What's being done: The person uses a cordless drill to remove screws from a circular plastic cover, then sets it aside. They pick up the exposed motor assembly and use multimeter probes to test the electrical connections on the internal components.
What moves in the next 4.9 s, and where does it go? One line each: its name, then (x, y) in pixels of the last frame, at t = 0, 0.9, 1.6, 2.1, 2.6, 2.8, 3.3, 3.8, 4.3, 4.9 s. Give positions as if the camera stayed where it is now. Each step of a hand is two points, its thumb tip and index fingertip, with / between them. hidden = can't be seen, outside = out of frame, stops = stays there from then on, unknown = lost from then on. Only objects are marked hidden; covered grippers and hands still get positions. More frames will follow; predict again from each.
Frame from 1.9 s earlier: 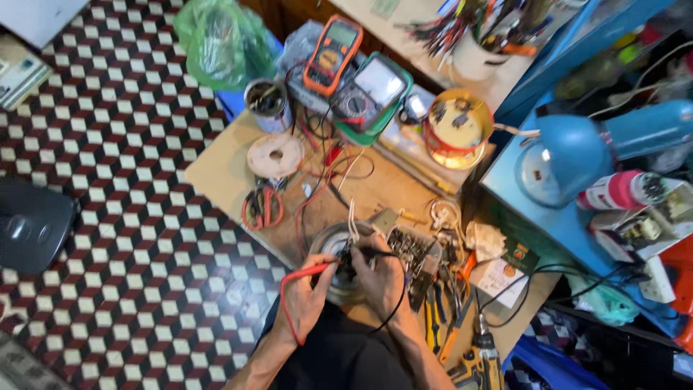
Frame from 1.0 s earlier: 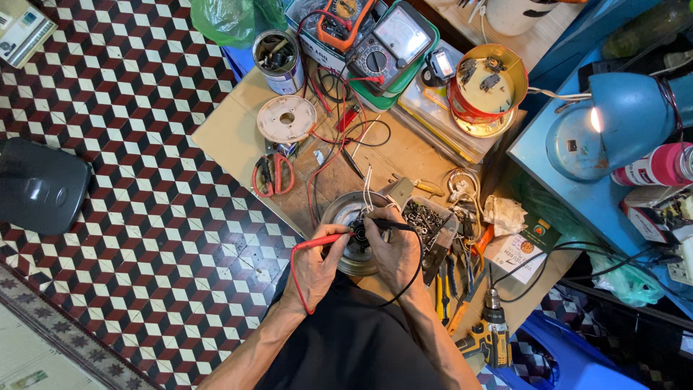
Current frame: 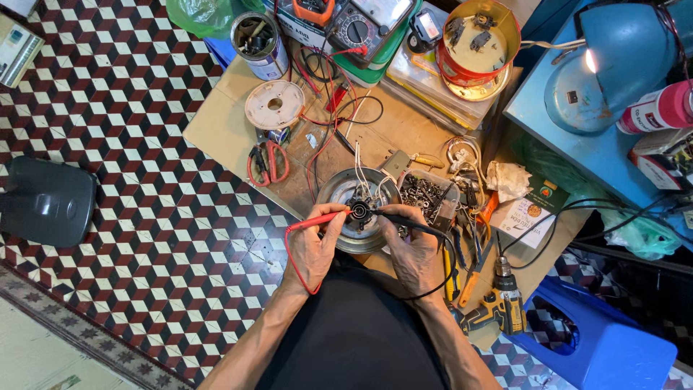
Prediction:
red multimeter probe: (315, 221) (316, 219) (315, 216) (317, 215) (314, 219) (315, 219) (313, 220) (321, 198) stops
black multimeter probe: (403, 221) (402, 219) (405, 216) (401, 210) (392, 204) (392, 203) (392, 206) (422, 212) (407, 211) (397, 208)
left hand: (341, 216)/(342, 209) (340, 215)/(341, 207) (339, 213)/(341, 208) (340, 211)/(340, 204) (339, 214)/(340, 207) (340, 215)/(340, 207) (339, 216)/(340, 208) (344, 194)/(346, 187) (352, 191)/(351, 183) (351, 191)/(350, 183)
right hand: (381, 223)/(386, 212) (378, 219)/(383, 210) (380, 217)/(382, 208) (376, 210)/(380, 201) (367, 204)/(370, 198) (367, 204)/(370, 198) (368, 206)/(372, 197) (397, 206)/(402, 198) (387, 208)/(391, 197) (374, 202)/(378, 189)

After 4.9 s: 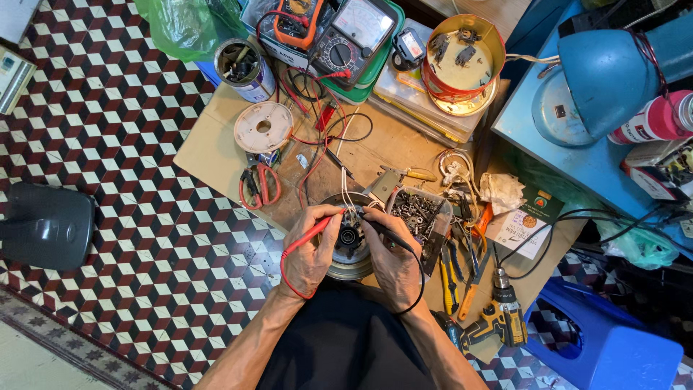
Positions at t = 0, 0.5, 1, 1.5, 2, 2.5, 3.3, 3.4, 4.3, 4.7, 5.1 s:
red multimeter probe: (311, 232) (320, 222) (321, 217) (324, 215) (327, 211) (328, 212) (329, 207) (328, 206) (295, 221) stops
black multimeter probe: (387, 233) (388, 250) (401, 249) (402, 249) (408, 247) (402, 242) (402, 239) (402, 238) (403, 228) stops
left hand: (338, 220)/(337, 211) (343, 213)/(342, 204) (345, 214)/(343, 210) (348, 215)/(346, 210) (350, 211)/(346, 208) (350, 210)/(346, 207) (350, 207)/(346, 202) (349, 207)/(347, 202) (324, 214)/(327, 208) stops
right hand: (363, 227)/(367, 214) (365, 241)/(368, 229) (374, 240)/(380, 231) (376, 242)/(382, 234) (382, 237)/(389, 231) (379, 233)/(385, 225) (379, 230)/(386, 223) stops

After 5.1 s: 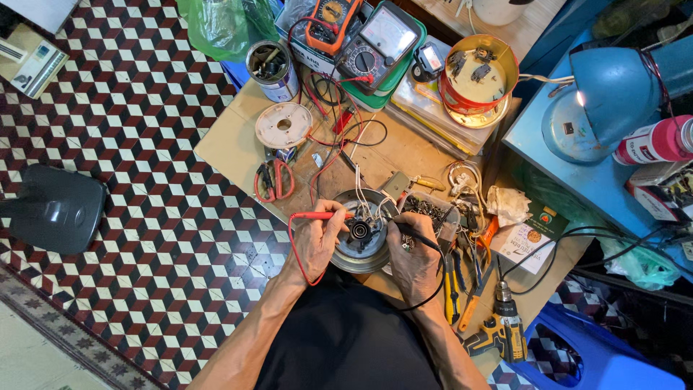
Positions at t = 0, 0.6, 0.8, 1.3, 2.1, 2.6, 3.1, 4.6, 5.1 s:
red multimeter probe: (316, 216) (317, 222) (315, 224) (312, 229) (311, 234) (316, 235) (319, 240) (318, 229) (318, 230)
black multimeter probe: (414, 233) (417, 238) (408, 227) (399, 229) (402, 230) (404, 228) (406, 226) (406, 221) (406, 220)
left hand: (341, 212)/(343, 213) (343, 219)/(345, 215) (343, 219)/(345, 217) (339, 225)/(341, 222) (339, 227)/(343, 227) (342, 230)/(345, 226) (346, 232)/(347, 225) (343, 225)/(347, 220) (343, 226)/(348, 221)
right hand: (391, 225)/(397, 219) (390, 228)/(398, 221) (382, 222)/(387, 212) (378, 223)/(383, 214) (378, 220)/(383, 212) (379, 219)/(385, 211) (380, 217)/(384, 209) stops

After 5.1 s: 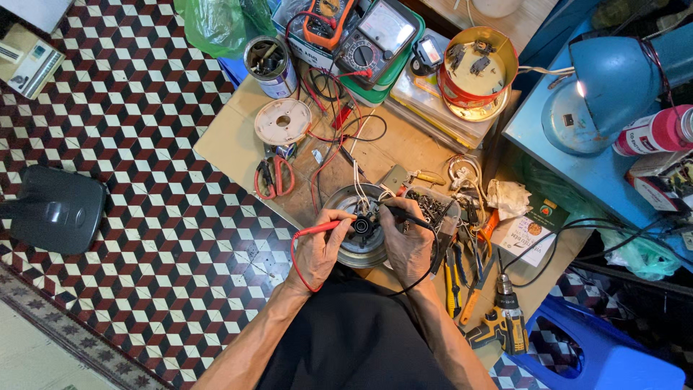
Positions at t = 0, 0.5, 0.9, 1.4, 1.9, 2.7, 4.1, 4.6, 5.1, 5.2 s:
black multimeter probe: (407, 216) (408, 216) (407, 215) (407, 214) (406, 214) (407, 210) (419, 231) (418, 231) (417, 227) (415, 226)
right hand: (382, 208)/(386, 204) (382, 209)/(387, 204) (382, 209)/(386, 205) (382, 209)/(386, 203) (382, 210)/(387, 203) (384, 206)/(387, 199) (391, 223)/(397, 217) (390, 222)/(395, 215) stops

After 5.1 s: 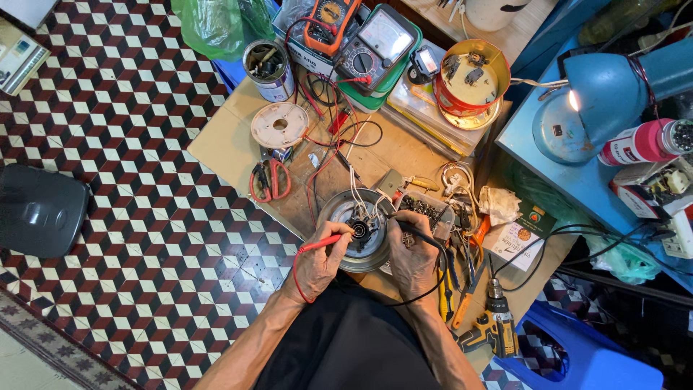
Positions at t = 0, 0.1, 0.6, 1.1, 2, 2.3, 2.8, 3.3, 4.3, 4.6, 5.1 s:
black multimeter probe: (415, 232) (413, 231) (412, 233) (413, 233) (414, 233) (414, 235) (416, 234) (428, 238) (406, 253) (402, 253) (398, 252)
right hand: (393, 222)/(399, 217) (391, 224)/(397, 217) (390, 224)/(395, 218) (390, 225)/(395, 218) (389, 225)/(394, 219) (389, 226)/(395, 221) (390, 225)/(396, 219) (398, 228)/(403, 223) (380, 245)/(387, 237) stops

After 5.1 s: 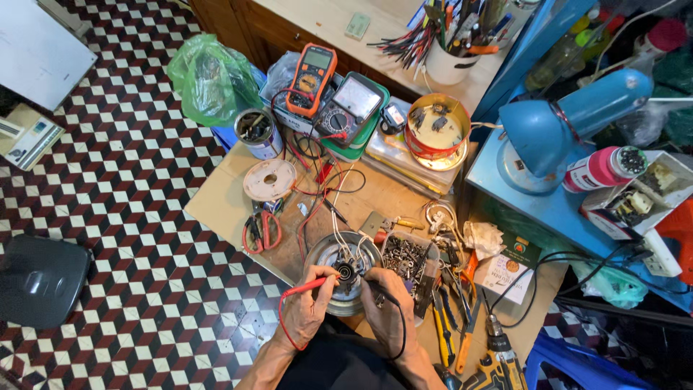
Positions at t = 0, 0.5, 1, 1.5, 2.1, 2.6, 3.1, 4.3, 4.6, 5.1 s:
red multimeter probe: (306, 286) (306, 284) (307, 287) (306, 286) (307, 286) (305, 286) (306, 286) (344, 246) stops
left hand: (331, 281)/(332, 276) (330, 280)/(332, 274) (331, 281)/(333, 275) (331, 280)/(333, 277) (331, 280)/(333, 277) (331, 281)/(333, 278) (331, 283)/(333, 279) (362, 252)/(357, 248) stops

